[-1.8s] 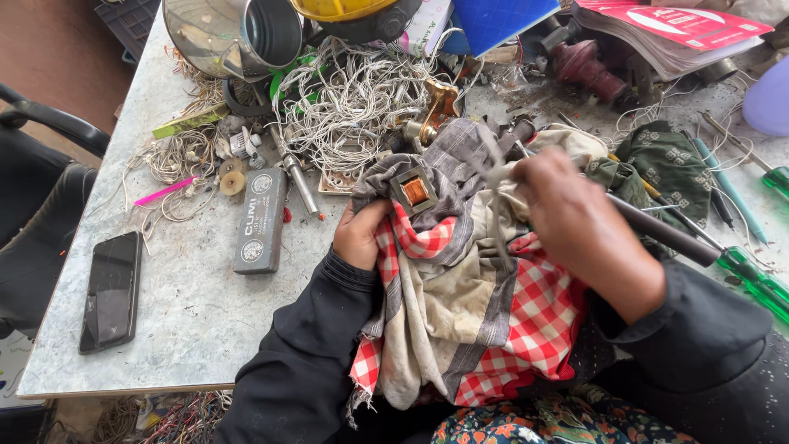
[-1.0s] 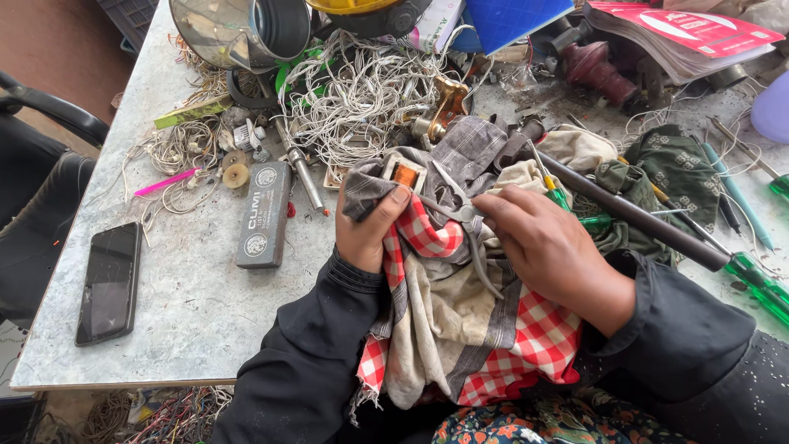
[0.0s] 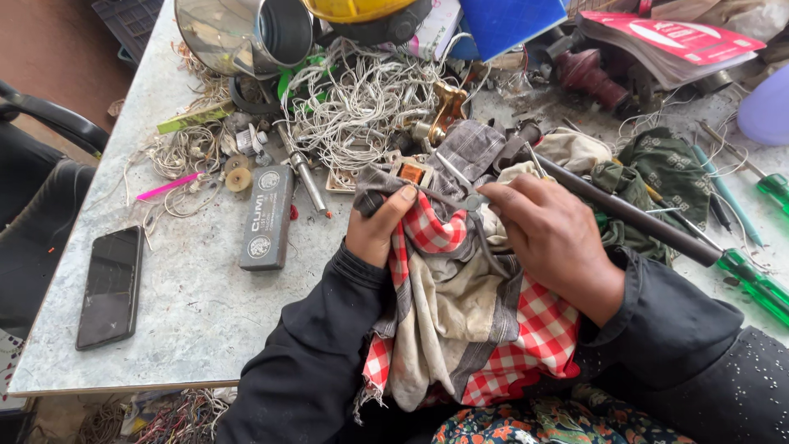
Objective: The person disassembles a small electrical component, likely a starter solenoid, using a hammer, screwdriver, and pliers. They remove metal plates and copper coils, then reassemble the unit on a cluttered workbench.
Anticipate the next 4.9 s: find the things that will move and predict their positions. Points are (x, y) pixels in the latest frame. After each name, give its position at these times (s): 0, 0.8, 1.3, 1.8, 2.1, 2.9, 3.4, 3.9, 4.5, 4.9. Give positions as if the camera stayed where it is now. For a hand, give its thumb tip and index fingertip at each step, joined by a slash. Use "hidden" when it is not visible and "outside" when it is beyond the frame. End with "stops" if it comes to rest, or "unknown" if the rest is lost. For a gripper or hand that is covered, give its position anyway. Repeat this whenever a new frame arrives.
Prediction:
small transformer with copper coil: (412, 174) (422, 175) (462, 215) (461, 208) (435, 182) (420, 182) (413, 179) (414, 174) (410, 183) (416, 181)
metal long-nose pliers: (475, 201) (488, 192) (480, 189) (480, 189) (480, 189) (480, 189) (503, 178) (477, 202) stops
red checkered and grey cloth: (459, 294) (470, 290) (469, 317) (467, 318) (469, 300) (465, 301) stops
left hand: (407, 191)/(419, 192) (420, 194)/(422, 183) (462, 242)/(460, 200) (461, 234)/(457, 204) (432, 203)/(431, 186) (417, 201)/(411, 183) (402, 192)/(407, 179) (409, 194)/(404, 188) (416, 194)/(410, 186) (420, 197)/(410, 187)
right hand: (501, 213)/(485, 190) (516, 199)/(505, 177) (477, 235)/(475, 200) (479, 231)/(474, 196) (503, 205)/(506, 171) (505, 211)/(496, 193) (519, 195)/(518, 174) (490, 217)/(487, 193) (489, 227)/(474, 168) (487, 221)/(477, 170)

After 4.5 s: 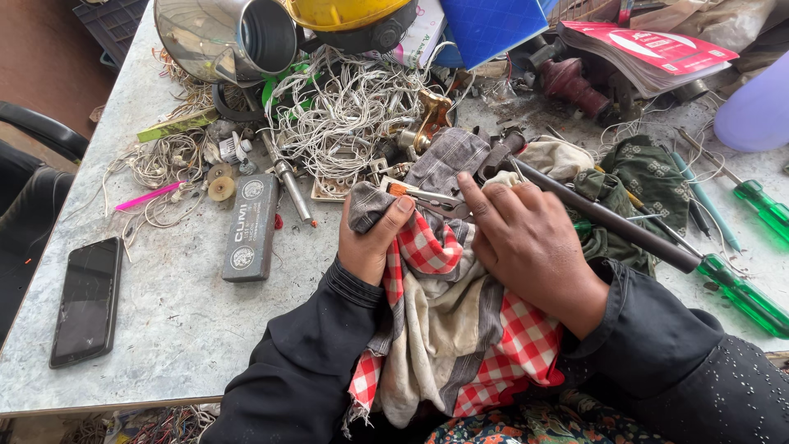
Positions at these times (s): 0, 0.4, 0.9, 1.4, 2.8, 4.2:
small transformer with copper coil: (397, 190) (403, 188) (405, 193) (412, 194) (416, 197) (429, 208)
metal long-nose pliers: (456, 208) (457, 209) (459, 198) (464, 208) (516, 157) (471, 187)
small metal bracket: hidden hidden hidden hidden (473, 131) (513, 147)
left hand: (403, 202)/(397, 193) (407, 204)/(397, 194) (413, 209)/(400, 198) (416, 214)/(402, 199) (409, 214)/(409, 200) (439, 238)/(413, 194)
right hand: (476, 233)/(460, 175) (475, 228)/(464, 177) (485, 212)/(466, 164) (473, 230)/(464, 204) (531, 187)/(526, 144) (475, 224)/(487, 169)

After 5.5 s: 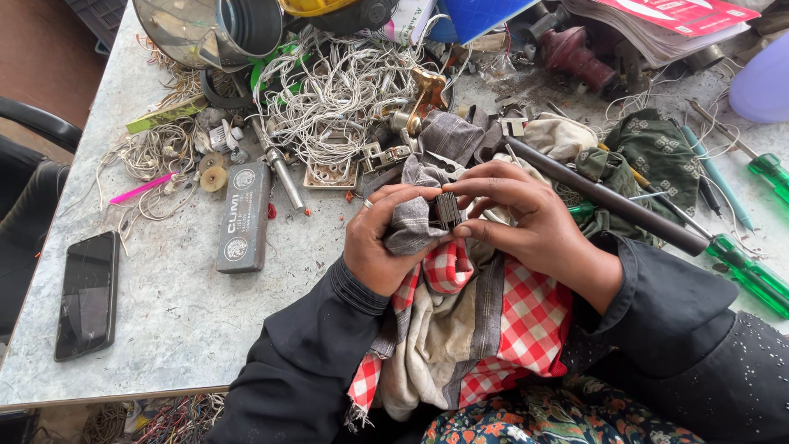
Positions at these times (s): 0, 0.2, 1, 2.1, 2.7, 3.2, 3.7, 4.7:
small transformer with copper coil: (448, 211) (449, 214) (448, 216) (451, 219) (446, 214) (428, 187) (432, 183) (413, 183)
hammer with dark handle: (595, 192) (595, 192) (595, 192) (595, 192) (595, 192) (595, 192) (558, 163) (523, 186)
red checkered and grey cloth: (454, 308) (455, 309) (452, 308) (454, 309) (451, 310) (454, 296) (466, 290) (455, 289)
left hand: (444, 241)/(427, 192) (444, 243)/(427, 194) (446, 247)/(431, 197) (454, 249)/(444, 204) (443, 238)/(436, 197) (429, 213)/(413, 171) (417, 193)/(418, 161) (402, 205)/(398, 166)
right hand: (461, 234)/(448, 191) (462, 239)/(452, 191) (463, 242)/(461, 204) (464, 249)/(463, 210) (459, 242)/(449, 192) (506, 189)/(514, 164) (573, 182)/(571, 149) (552, 185)/(545, 119)

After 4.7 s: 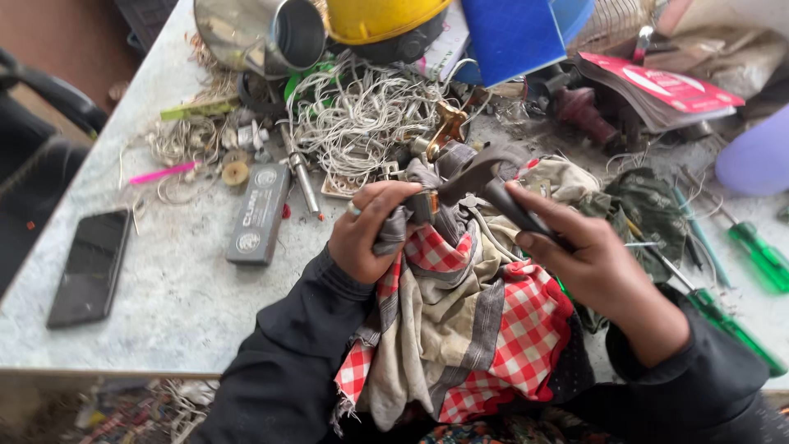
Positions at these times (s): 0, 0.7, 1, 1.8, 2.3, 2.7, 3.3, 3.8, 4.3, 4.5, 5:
small transformer with copper coil: (423, 205) (418, 206) (419, 206) (417, 199) (439, 211) (455, 222) (448, 211) (464, 256) (462, 252) (458, 238) (407, 183)
hammer with dark handle: (528, 220) (519, 238) (506, 255) (546, 196) (607, 228) stops
red checkered and grey cloth: (450, 311) (447, 309) (448, 313) (449, 314) (448, 320) (453, 328) (451, 320) (450, 333) (450, 332) (449, 329) (442, 309)
left hand: (409, 225)/(412, 186) (400, 230)/(412, 192) (397, 227)/(409, 187) (412, 222)/(395, 182) (437, 230)/(423, 202) (457, 241)/(430, 216) (434, 228)/(439, 190) (440, 253)/(458, 225) (440, 252)/(458, 228) (444, 246)/(454, 211) (383, 181)/(403, 171)
right hand: (552, 225)/(551, 164) (531, 257)/(509, 206) (520, 267)/(499, 211) (536, 225)/(529, 177) (479, 237)/(483, 218) (483, 243)/(493, 240) (497, 220)/(499, 198) (485, 239)/(480, 243) (480, 233)/(475, 235) (476, 222)/(469, 219) (456, 222)/(454, 204)

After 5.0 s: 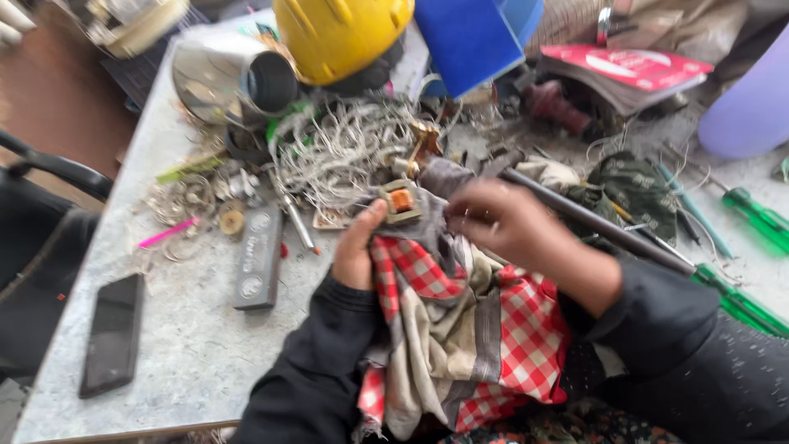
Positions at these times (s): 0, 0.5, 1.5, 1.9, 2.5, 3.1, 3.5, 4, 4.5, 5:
small transformer with copper coil: (399, 201) (454, 212) (439, 213) (449, 224) (453, 217) (450, 221) (453, 228) (438, 216) stops
left hand: (375, 204)/(393, 190) (415, 221)/(369, 166) (439, 248)/(416, 196) (453, 257)/(429, 187) (457, 262)/(429, 188) (452, 254)/(435, 204) (453, 257)/(440, 209) (434, 242)/(425, 198) (424, 234)/(419, 194) (421, 233)/(418, 194)
right hand: (452, 231)/(448, 214) (459, 247)/(456, 186) (466, 240)/(455, 163) (463, 247)/(448, 201) (465, 245)/(448, 191) (465, 246)/(449, 191) (468, 248)/(450, 197) (455, 248)/(445, 198) (462, 230)/(456, 206) (457, 240)/(455, 204)

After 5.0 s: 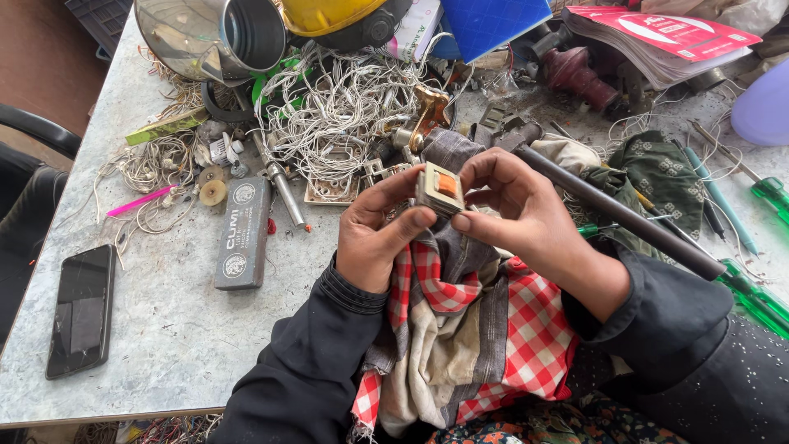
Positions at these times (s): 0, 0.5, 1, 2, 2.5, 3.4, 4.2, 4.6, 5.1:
small transformer with copper coil: (441, 189) (410, 170) (430, 176) (444, 189) (449, 201) (439, 185) (495, 118) (493, 115) (476, 116)
E-shaped metal plate: hidden hidden hidden (501, 153) hidden hidden (506, 173) stops
left hand: (421, 212)/(419, 168) (394, 187)/(403, 154) (415, 193)/(422, 158) (437, 217)/(430, 166) (441, 229)/(434, 176) (430, 213)/(424, 162) (414, 164)/(395, 124) (474, 141)/(478, 97) (461, 140)/(459, 106)
right hand: (460, 221)/(459, 181) (495, 167)/(512, 124) (481, 172)/(489, 107) (473, 195)/(477, 112) (452, 229)/(446, 176) (448, 230)/(444, 169) (502, 145)/(501, 119) (504, 133)/(503, 109) (493, 154)/(514, 75)

